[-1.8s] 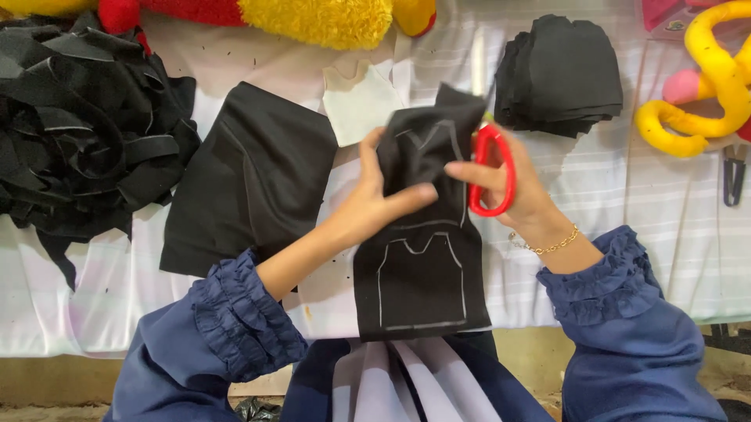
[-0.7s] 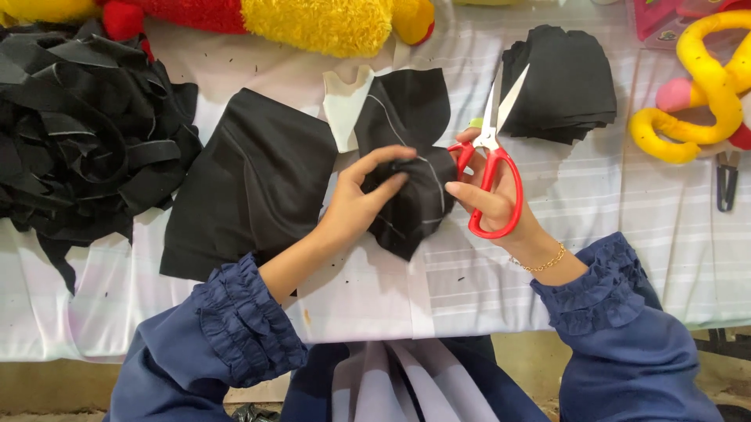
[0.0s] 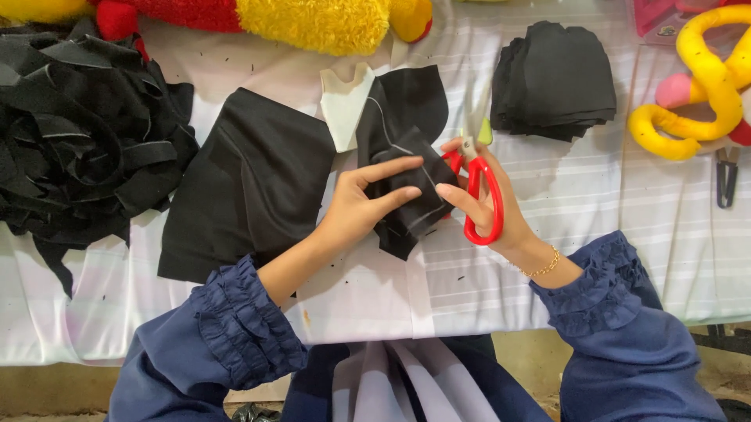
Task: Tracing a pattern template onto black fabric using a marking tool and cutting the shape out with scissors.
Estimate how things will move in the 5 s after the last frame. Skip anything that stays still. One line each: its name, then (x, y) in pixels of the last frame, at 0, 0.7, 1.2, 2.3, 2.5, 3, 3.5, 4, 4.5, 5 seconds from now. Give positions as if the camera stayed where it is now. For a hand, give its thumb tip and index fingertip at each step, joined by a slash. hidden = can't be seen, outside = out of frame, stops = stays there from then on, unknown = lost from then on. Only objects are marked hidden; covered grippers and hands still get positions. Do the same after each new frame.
red-handled scissors: (472, 158) (439, 218) (442, 211) (439, 209) (442, 212) (441, 223) stops
black fabric strip with chalk outlines: (406, 162) (371, 131) (381, 141) (376, 137) (374, 140) stops
left hand: (421, 192)/(420, 158) (375, 155)/(353, 103) (398, 171)/(396, 138) (405, 175)/(378, 113) (403, 173)/(375, 112) (394, 168)/(371, 109) (397, 172)/(378, 115) (394, 171)/(376, 113) (393, 169)/(373, 109) (390, 164)/(380, 115)
right hand: (444, 183)/(449, 145) (471, 213)/(415, 235) (445, 234)/(411, 217) (434, 211)/(418, 224) (432, 213)/(422, 226) (453, 231)/(417, 246) (429, 228)/(428, 246) (425, 215)/(435, 250) (425, 210)/(435, 247) (445, 229)/(411, 241)

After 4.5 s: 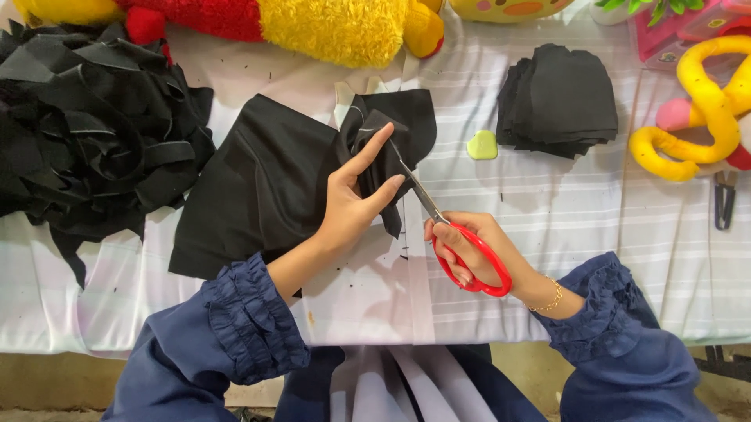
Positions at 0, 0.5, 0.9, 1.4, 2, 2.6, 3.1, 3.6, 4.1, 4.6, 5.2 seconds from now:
black fabric strip with chalk outlines: (383, 150) (386, 154) (393, 163) (390, 159) (387, 160) (387, 161) (387, 162) (392, 166) (398, 166) (396, 167) (389, 162)
left hand: (403, 178)/(386, 120) (400, 173)/(393, 126) (416, 196)/(408, 134) (403, 175)/(395, 130) (400, 176)/(387, 123) (399, 177)/(386, 122) (399, 176)/(383, 120) (414, 196)/(403, 127) (422, 210)/(414, 138) (421, 209)/(409, 134) (402, 178)/(399, 135)
right hand: (432, 218)/(440, 255) (451, 237)/(417, 248) (440, 232)/(422, 251) (438, 229)/(424, 250) (434, 226)/(422, 250) (431, 221)/(428, 252) (431, 231)/(422, 252) (443, 236)/(418, 257) (446, 235)/(421, 253) (444, 223)/(429, 256) (455, 232)/(421, 251)

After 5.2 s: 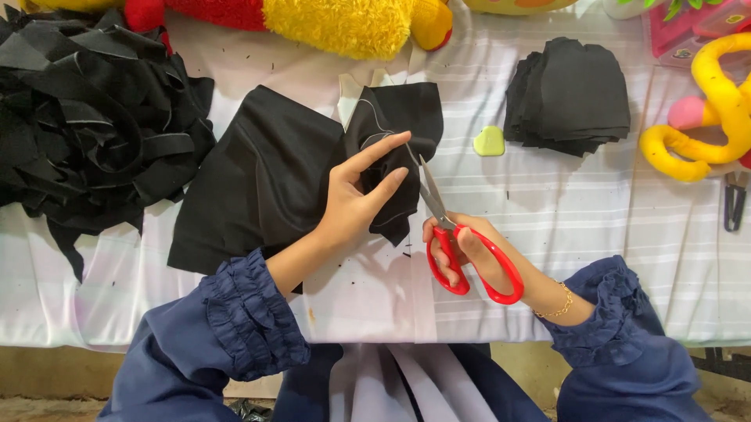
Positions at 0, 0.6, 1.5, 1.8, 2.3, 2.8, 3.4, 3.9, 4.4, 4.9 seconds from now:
red-handled scissors: (451, 229) (451, 225) (451, 223) (451, 223) (450, 228) (451, 225) (451, 224) (466, 222) (496, 233) (498, 233)
black fabric strip with chalk outlines: (393, 157) (396, 160) (394, 160) (393, 160) (396, 160) (401, 160) (400, 158) (395, 159) (404, 164) (407, 165)
left hand: (407, 173)/(404, 129) (415, 187)/(413, 137) (414, 186)/(404, 123) (412, 184)/(402, 123) (413, 181)/(409, 130) (422, 196)/(419, 136) (421, 195)/(412, 128) (404, 171)/(405, 128) (413, 186)/(432, 169) (428, 200)/(435, 183)
right hand: (461, 230)/(424, 249) (446, 229)/(430, 246) (445, 219)/(435, 248) (445, 218)/(437, 246) (453, 234)/(422, 251) (441, 228)/(431, 248) (443, 220)/(434, 247) (460, 230)/(447, 247) (483, 258)/(482, 254) (487, 259)/(486, 254)

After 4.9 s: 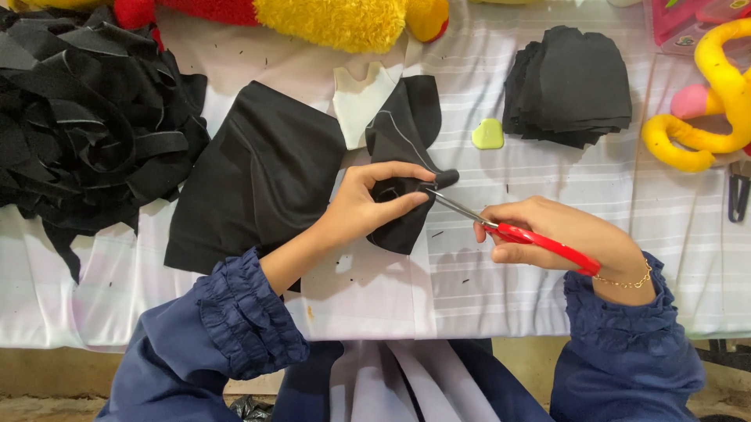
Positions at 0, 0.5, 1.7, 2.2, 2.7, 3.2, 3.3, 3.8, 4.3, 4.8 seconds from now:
red-handled scissors: (498, 229) (495, 233) (495, 229) (518, 200) (518, 184) (517, 187) (514, 191) (503, 192) (473, 206) (471, 217)
black fabric strip with chalk outlines: (404, 161) (412, 168) (408, 168) (440, 148) (431, 146) (442, 139) (438, 141) (417, 139) (395, 144) (396, 151)
left hand: (425, 196)/(432, 178) (428, 219)/(446, 198) (429, 224)/(447, 179) (420, 192)/(403, 157) (389, 154)/(381, 143) (433, 218)/(449, 225) (433, 220)/(446, 199) (391, 154)/(397, 155) (375, 152)/(375, 136) (390, 166)/(381, 147)
right hand: (486, 256)/(486, 250) (486, 261)/(484, 256) (480, 247)/(495, 254) (522, 208)/(493, 226) (524, 179)/(491, 206) (524, 183)/(489, 208) (521, 188)/(485, 211) (508, 186)/(479, 215) (468, 199)/(463, 235) (477, 226)/(450, 254)

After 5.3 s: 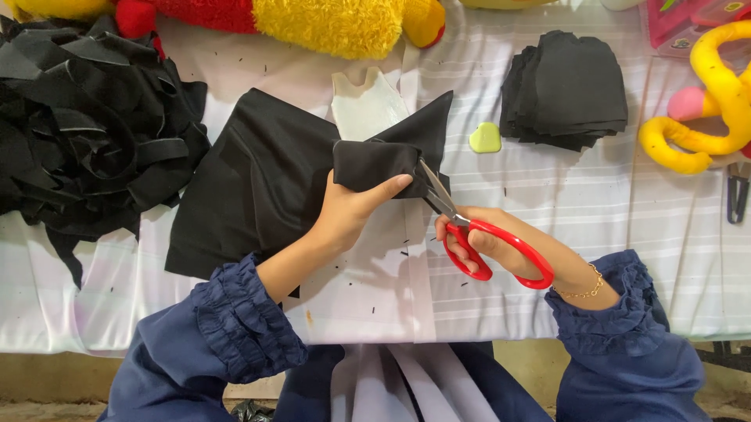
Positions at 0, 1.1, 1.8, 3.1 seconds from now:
red-handled scissors: (467, 224) (478, 220) (481, 192) (467, 220)
black fabric strip with chalk outlines: (399, 159) (385, 143) (404, 161) (404, 155)
left hand: (408, 183)/(396, 149) (377, 159)/(348, 128) (390, 165)/(391, 140) (405, 175)/(401, 130)
right hand: (467, 238)/(453, 258) (462, 246)/(468, 252) (457, 199)/(448, 202) (454, 223)/(446, 249)

